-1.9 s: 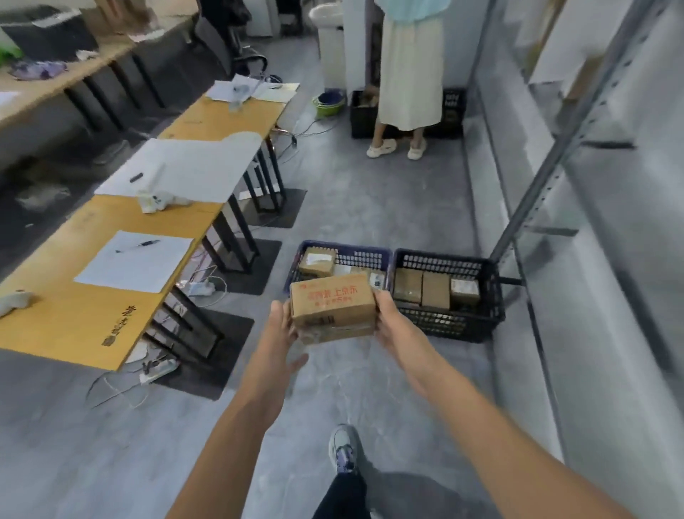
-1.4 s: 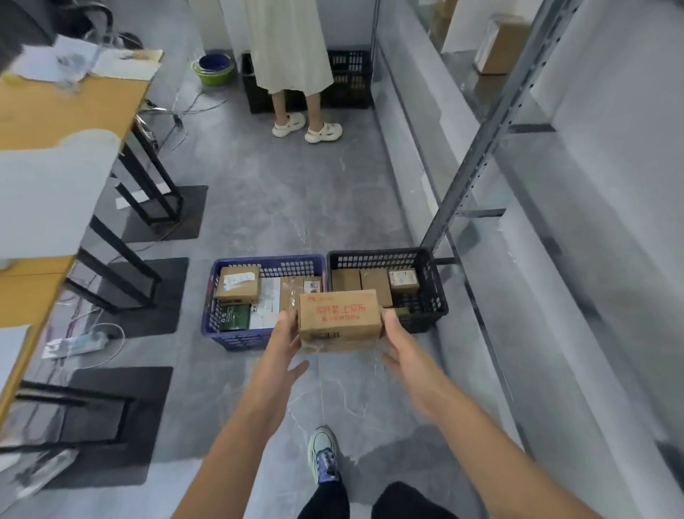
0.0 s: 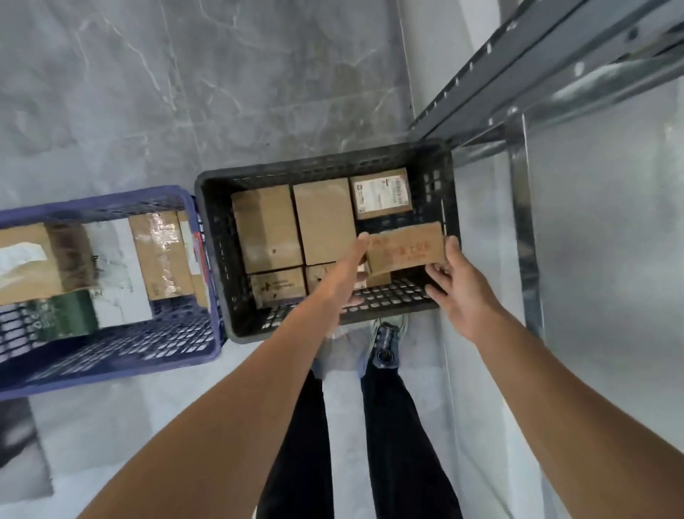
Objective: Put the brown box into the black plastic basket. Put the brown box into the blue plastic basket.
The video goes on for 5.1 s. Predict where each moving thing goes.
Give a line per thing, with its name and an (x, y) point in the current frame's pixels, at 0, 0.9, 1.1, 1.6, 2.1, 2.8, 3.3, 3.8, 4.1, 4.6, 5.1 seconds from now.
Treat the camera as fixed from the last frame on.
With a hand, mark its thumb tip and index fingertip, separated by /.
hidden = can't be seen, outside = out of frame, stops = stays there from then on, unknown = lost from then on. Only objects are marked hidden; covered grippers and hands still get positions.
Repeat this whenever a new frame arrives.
small brown box with red print: (406, 249) (384, 230) (383, 229) (383, 233) (383, 233) (383, 233) (383, 233) hidden hidden hidden hidden
left hand: (365, 236)/(378, 254) (385, 229)/(374, 230) (380, 234)/(378, 232) (370, 228)/(366, 230) (161, 156)/(209, 166) unknown
right hand: (449, 244)/(435, 247) (404, 228)/(402, 231) (401, 228)/(399, 230) (425, 220)/(418, 228) (491, 79)/(407, 117) unknown

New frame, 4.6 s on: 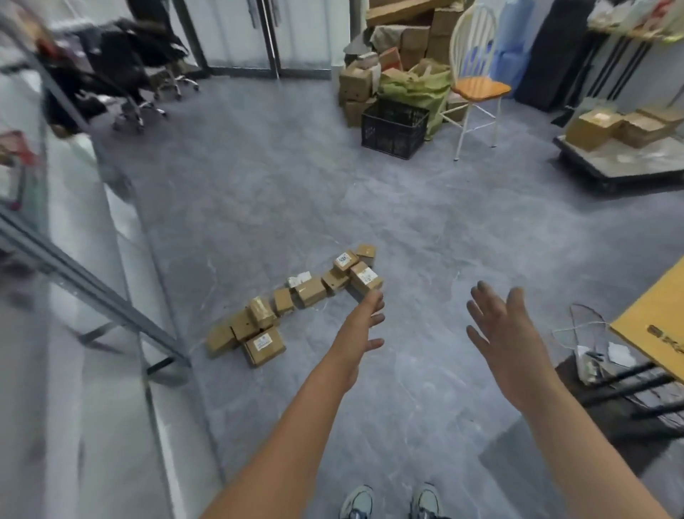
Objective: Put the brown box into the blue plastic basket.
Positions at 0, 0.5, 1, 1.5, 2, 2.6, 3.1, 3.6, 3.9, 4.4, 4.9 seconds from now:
plain brown taped box: (311, 291) (311, 291) (311, 291) (311, 291) (311, 291) (311, 291) (311, 290) (308, 274) (308, 234) (337, 160) (394, 134)
left hand: (378, 290)/(383, 294) (349, 322)/(351, 325) (304, 308)/(312, 313) (271, 257)/(280, 270) (279, 239)/(283, 254) (296, 262)/(298, 273) (298, 277)/(301, 293) (291, 256)/(295, 271) (289, 214)/(294, 229) (317, 139)/(327, 149) (377, 103)/(389, 119)
right hand: (512, 292)/(482, 277) (456, 282)/(424, 287) (393, 266)/(377, 279) (349, 238)/(341, 253) (333, 210)/(330, 231) (322, 248)/(323, 261) (316, 268)/(314, 281) (318, 253)/(317, 266) (319, 210)/(315, 226) (358, 135)/(353, 156) (415, 103)/(412, 131)

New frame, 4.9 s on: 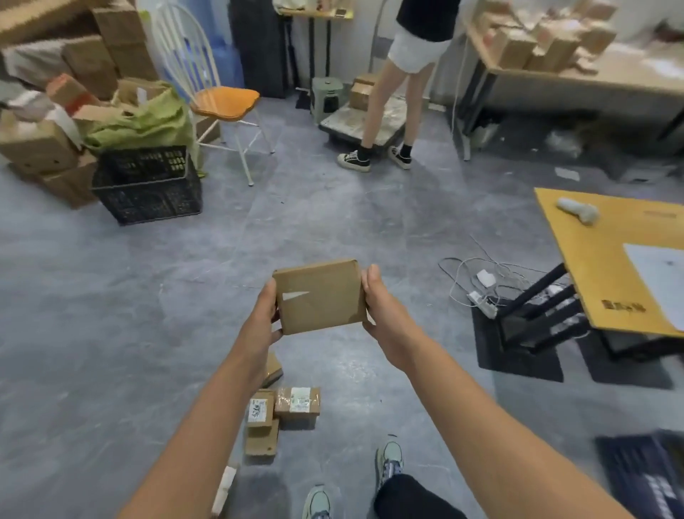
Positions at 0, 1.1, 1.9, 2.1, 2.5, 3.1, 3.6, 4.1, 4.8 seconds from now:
plain brown taped box: (318, 296) outside outside outside outside outside outside outside (681, 458)
left hand: (270, 278)/(290, 278) outside outside outside outside outside outside outside outside
right hand: (368, 262)/(343, 277) outside outside outside outside outside outside outside outside

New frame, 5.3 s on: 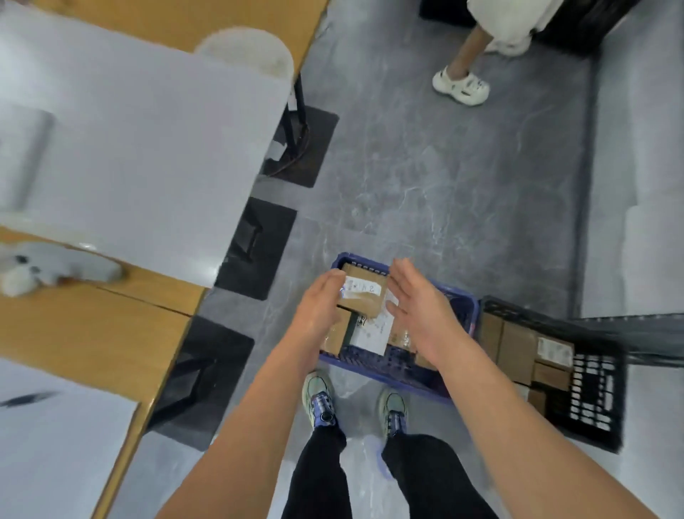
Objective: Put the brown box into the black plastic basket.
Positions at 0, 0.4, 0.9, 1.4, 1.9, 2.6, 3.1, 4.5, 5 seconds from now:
left hand: (345, 271)/(352, 276) (307, 294)/(300, 283) unknown
right hand: (398, 260)/(394, 262) (438, 214)/(406, 208) unknown

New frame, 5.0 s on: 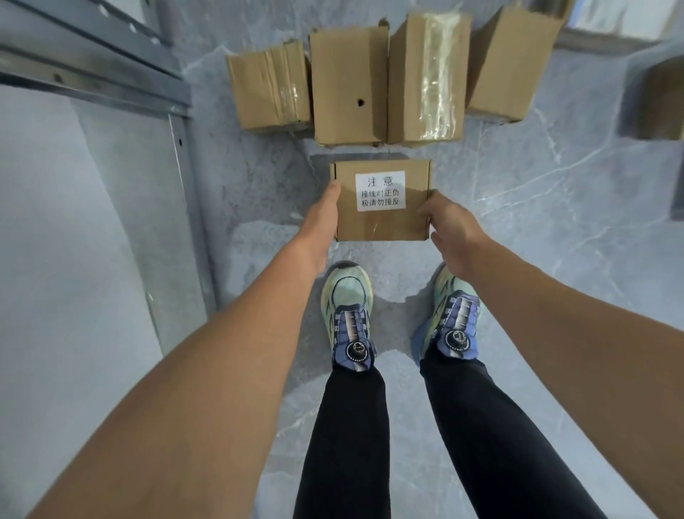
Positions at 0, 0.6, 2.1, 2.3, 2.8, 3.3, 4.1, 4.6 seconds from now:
flat brown box with white notice label: (382, 200) hidden hidden hidden hidden hidden outside outside

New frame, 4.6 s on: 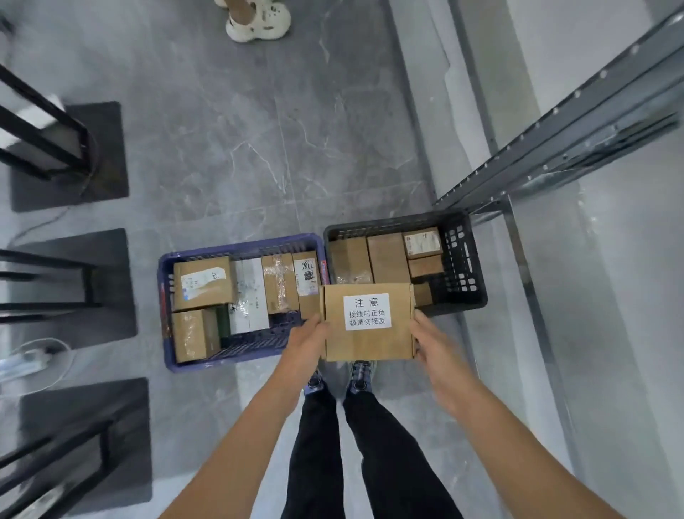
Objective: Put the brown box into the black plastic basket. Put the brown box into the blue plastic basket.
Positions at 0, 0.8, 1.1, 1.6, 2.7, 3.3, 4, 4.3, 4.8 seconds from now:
flat brown box with white notice label: (368, 321) (374, 258) (362, 251) (356, 250) (357, 266) (357, 266) hidden hidden hidden
left hand: (328, 318)/(329, 309) (371, 262)/(353, 257) (365, 257)/(347, 252) (364, 265)/(349, 260) outside/(87, 11) unknown
right hand: (402, 323)/(398, 308) (394, 264)/(393, 254) (377, 254)/(378, 247) (371, 254)/(367, 251) outside unknown

